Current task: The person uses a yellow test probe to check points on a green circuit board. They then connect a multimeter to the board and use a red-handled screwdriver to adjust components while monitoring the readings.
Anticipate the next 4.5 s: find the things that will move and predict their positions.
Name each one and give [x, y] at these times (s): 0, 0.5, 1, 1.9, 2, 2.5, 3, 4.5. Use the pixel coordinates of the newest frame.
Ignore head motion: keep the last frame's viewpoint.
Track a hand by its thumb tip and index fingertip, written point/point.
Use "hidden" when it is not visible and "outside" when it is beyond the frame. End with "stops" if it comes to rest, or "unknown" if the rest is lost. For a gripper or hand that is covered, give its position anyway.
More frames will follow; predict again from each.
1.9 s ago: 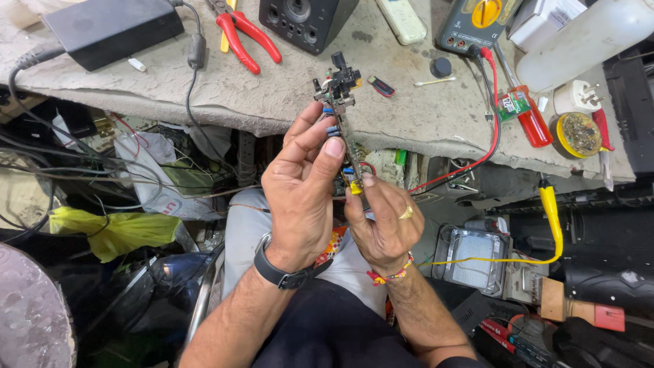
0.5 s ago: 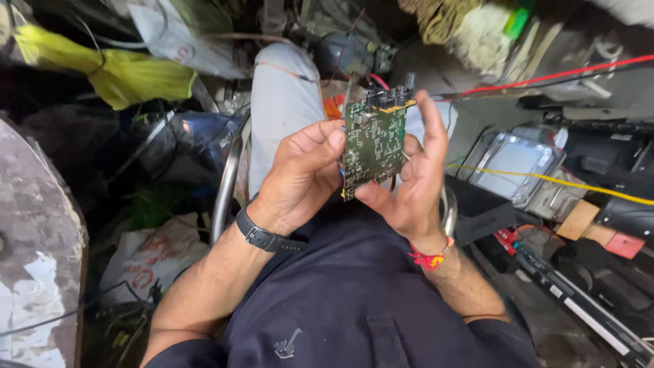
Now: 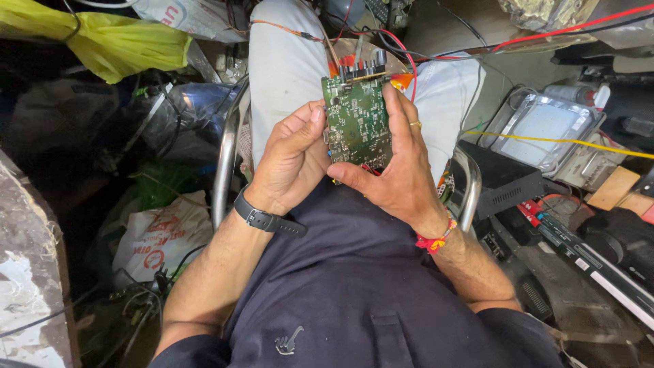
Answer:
green circuit board: [358, 119] [361, 130] [358, 135] [345, 146] [342, 146] [345, 126] [348, 124] [341, 124]
left hand: [316, 112]/[343, 102] [335, 126]/[345, 112] [345, 126]/[345, 108] [329, 133]/[328, 117] [326, 133]/[327, 117] [313, 128]/[322, 118] [326, 129]/[329, 114] [298, 105]/[309, 134]
right hand: [333, 175]/[391, 88] [363, 181]/[371, 95] [394, 158]/[341, 124] [372, 166]/[329, 133] [367, 166]/[327, 135] [331, 185]/[365, 80] [349, 174]/[354, 89] [329, 168]/[354, 83]

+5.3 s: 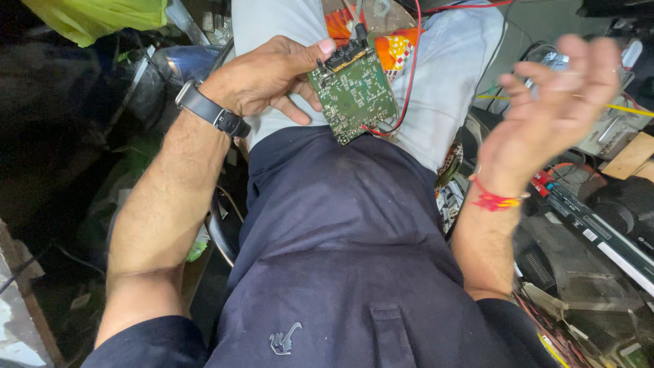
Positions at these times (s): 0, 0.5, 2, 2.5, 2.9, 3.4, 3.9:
green circuit board: [354, 94] [328, 91] [295, 82] [305, 82] [312, 93] [292, 80] [292, 80]
yellow soldering iron: hidden outside hidden outside outside [483, 126] hidden
left hand: [332, 45]/[336, 79] [301, 46]/[310, 74] [260, 32]/[271, 59] [266, 45]/[272, 7] [247, 89]/[302, 45] [400, 160]/[420, 136] [337, 183]/[396, 142]
right hand: [564, 84]/[593, 56] outside unknown

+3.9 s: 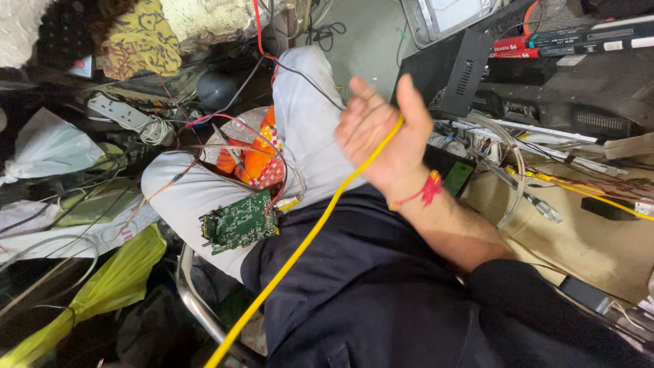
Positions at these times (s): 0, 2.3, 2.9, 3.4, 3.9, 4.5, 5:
yellow soldering iron: hidden outside hidden hidden outside outside [487, 61]
left hand: outside/[136, 336] [78, 20]/[120, 34] outside outside outside [343, 0]/[321, 17] [493, 137]/[472, 70]
right hand: [412, 79]/[363, 86] outside outside outside outside [313, 201]/[297, 146] [544, 100]/outside

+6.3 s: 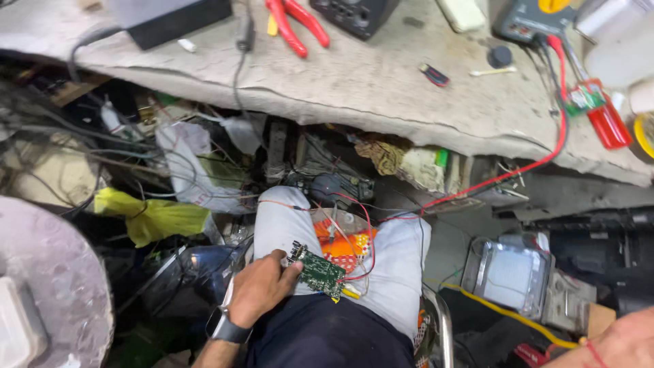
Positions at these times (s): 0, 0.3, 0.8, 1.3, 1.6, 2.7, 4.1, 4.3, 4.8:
green circuit board: [320, 272] [317, 280] [325, 294] [379, 307] [428, 330] [415, 345] [318, 282] [320, 283] [341, 282]
yellow soldering iron: [637, 297] [599, 326] [385, 277] [431, 280] [480, 300] [495, 331] [424, 275] [426, 271] [429, 268]
left hand: [298, 265]/[280, 259] [301, 279]/[295, 267] [303, 287]/[312, 259] [353, 310]/[367, 284] [399, 328]/[404, 312] outside [293, 295]/[305, 298] [295, 295]/[305, 298] [314, 282]/[314, 291]

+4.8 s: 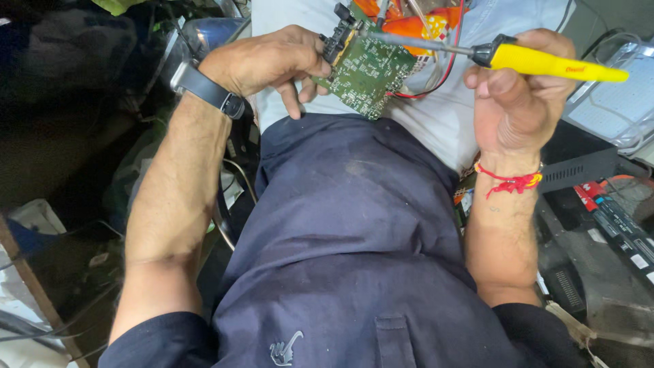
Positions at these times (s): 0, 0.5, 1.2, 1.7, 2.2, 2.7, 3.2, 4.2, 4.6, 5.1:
green circuit board: [366, 70] [315, 65] [341, 33] [355, 24] [363, 18] [357, 13] [358, 10] [352, 25] stops
yellow soldering iron: [523, 60] [545, 97] [516, 54] [508, 50] [534, 55] [538, 59] [539, 75] [478, 76] stops
left hand: [321, 66]/[324, 79] [276, 27]/[278, 41] [313, 22]/[302, 29] [328, 21]/outside [337, 21]/outside outside outside outside/[334, 2] outside/[336, 4] outside/[340, 1]
right hand: [503, 80]/[523, 51] [538, 120]/[556, 83] [519, 72]/[510, 42] [511, 59]/[512, 34] [529, 72]/[535, 46] [540, 67]/[533, 62] [536, 89]/[544, 74] [473, 78]/[477, 57] [467, 78]/[475, 55] [464, 80]/[477, 54]

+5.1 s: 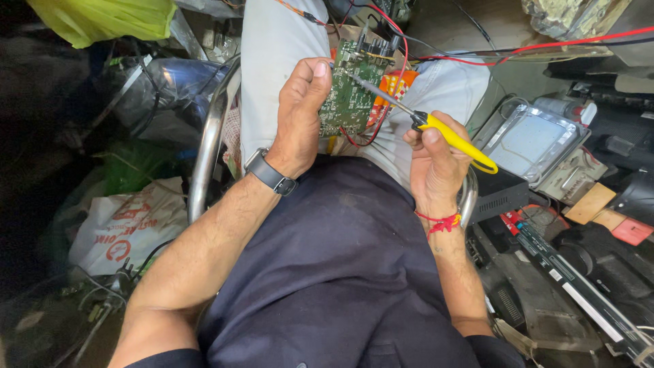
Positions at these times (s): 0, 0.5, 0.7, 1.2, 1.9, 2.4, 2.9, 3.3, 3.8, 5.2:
yellow soldering iron: [440, 129] [440, 128] [440, 128] [441, 130] [435, 136] [436, 134] [435, 135] [432, 140] [425, 152] [440, 146]
right hand: [433, 133]/[439, 115] [432, 135]/[439, 115] [432, 134]/[441, 114] [431, 138]/[441, 118] [429, 141]/[436, 121] [431, 138]/[436, 120] [429, 137]/[435, 120] [426, 144]/[435, 127] [412, 155]/[428, 137] [439, 152]/[444, 132]

